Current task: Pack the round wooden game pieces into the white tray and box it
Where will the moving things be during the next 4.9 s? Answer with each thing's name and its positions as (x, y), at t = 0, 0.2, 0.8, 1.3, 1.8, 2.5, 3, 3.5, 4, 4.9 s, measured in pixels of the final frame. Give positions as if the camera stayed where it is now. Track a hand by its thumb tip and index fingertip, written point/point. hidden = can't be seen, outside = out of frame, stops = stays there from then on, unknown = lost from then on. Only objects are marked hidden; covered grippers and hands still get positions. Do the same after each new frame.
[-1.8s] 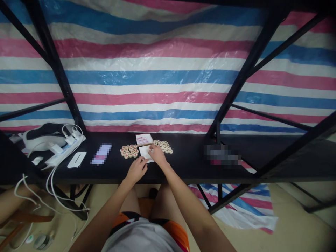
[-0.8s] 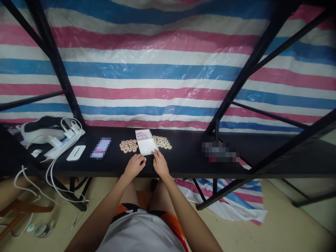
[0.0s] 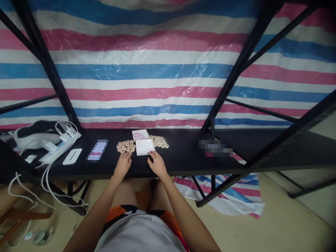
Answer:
left hand: (129, 157)/(133, 155) (130, 159)/(133, 156) (130, 160)/(134, 160) (131, 161)/(136, 162) (132, 162)/(135, 161) (129, 158)/(132, 160) (130, 161)/(134, 161) (134, 158)/(139, 155) (137, 157)/(142, 153) (136, 158)/(142, 154)
right hand: (149, 158)/(147, 153) (147, 160)/(145, 154) (152, 156)/(150, 152) (151, 158)/(147, 157) (151, 159)/(147, 158) (151, 159)/(147, 159) (151, 158)/(149, 154) (149, 153)/(147, 151) (158, 152)/(155, 150) (166, 145)/(165, 145)

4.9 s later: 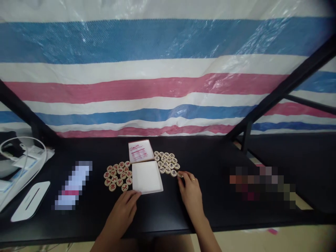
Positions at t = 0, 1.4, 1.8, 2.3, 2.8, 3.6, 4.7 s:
round wooden game piece: (181, 174) (156, 191) stops
round wooden game piece: (174, 173) (176, 178) (148, 191) (151, 195) stops
round wooden game piece: hidden hidden hidden hidden (169, 176) (148, 192) (145, 196)
left hand: (133, 202)/(143, 193) (134, 204)/(141, 196) (133, 204)/(140, 196) (133, 204)/(141, 196) (133, 203)/(140, 195) (135, 205)/(141, 196) (125, 199)/(131, 190)
right hand: (181, 176)/(179, 173) (175, 183)/(173, 175) (150, 192)/(146, 189) (162, 189)/(158, 182) (167, 186)/(166, 172) (147, 194)/(147, 190) (166, 188)/(161, 180)

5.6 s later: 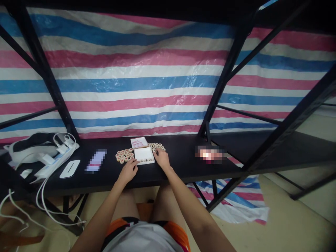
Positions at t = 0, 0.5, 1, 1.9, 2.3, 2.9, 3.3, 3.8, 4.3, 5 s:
round wooden game piece: (156, 151) (138, 159) hidden hidden hidden hidden hidden hidden hidden hidden
round wooden game piece: hidden hidden hidden (157, 155) (152, 156) stops
round wooden game piece: hidden hidden hidden hidden (162, 153) (162, 153) (162, 153) (162, 153) (160, 154) (150, 157)
right hand: (154, 152)/(154, 152) (139, 160)/(138, 160) (149, 153)/(146, 151) (158, 158)/(156, 158) (152, 157)/(150, 157) (150, 159)/(149, 159) (151, 158)/(150, 160) (162, 158)/(159, 152) (160, 157)/(159, 155) (152, 158)/(149, 157)

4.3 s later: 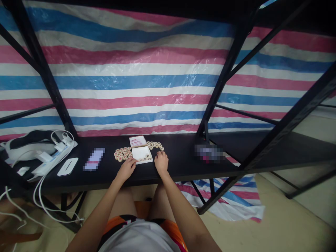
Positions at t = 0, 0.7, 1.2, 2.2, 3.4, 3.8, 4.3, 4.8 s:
round wooden game piece: (159, 153) (148, 155) stops
round wooden game piece: hidden hidden hidden (162, 148) (161, 148) (160, 149) (158, 149) (139, 158)
right hand: (158, 156)/(157, 154) (150, 157)/(147, 156) (145, 162)/(143, 159) (141, 164)/(141, 158) (160, 155)/(158, 147) (160, 152)/(161, 150) (158, 150)/(157, 149) (139, 158)/(138, 159)

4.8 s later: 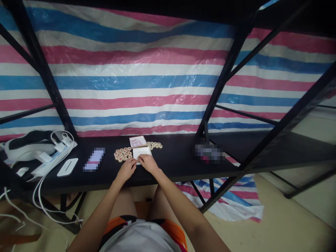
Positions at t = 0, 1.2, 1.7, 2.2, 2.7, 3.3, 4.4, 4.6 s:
round wooden game piece: hidden (153, 148) (153, 151) (146, 153) (138, 157) (141, 158) stops
round wooden game piece: hidden hidden hidden (160, 147) (160, 147) (159, 147) (150, 154) (149, 152)
left hand: (136, 165)/(139, 163) (138, 166)/(140, 157) (139, 166)/(144, 158) (137, 164)/(141, 162) stops
right hand: (140, 159)/(139, 160) (155, 153)/(151, 148) (154, 152)/(153, 152) (145, 152)/(145, 152) (138, 158)/(138, 158) (159, 152)/(158, 149) (151, 154)/(148, 155) (149, 155)/(146, 154)

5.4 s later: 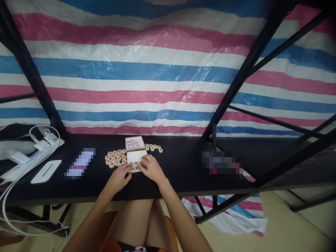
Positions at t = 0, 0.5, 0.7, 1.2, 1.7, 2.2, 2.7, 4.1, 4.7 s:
round wooden game piece: (161, 150) (161, 150) (161, 150) (161, 150) (160, 150) (160, 154) (142, 158) stops
right hand: (139, 165)/(141, 166) (141, 162)/(142, 162) (148, 157)/(146, 157) (158, 158)/(158, 154) (156, 157)/(157, 151) (159, 157)/(158, 156) (143, 159)/(140, 158) (156, 156)/(153, 148) (153, 155)/(151, 151)

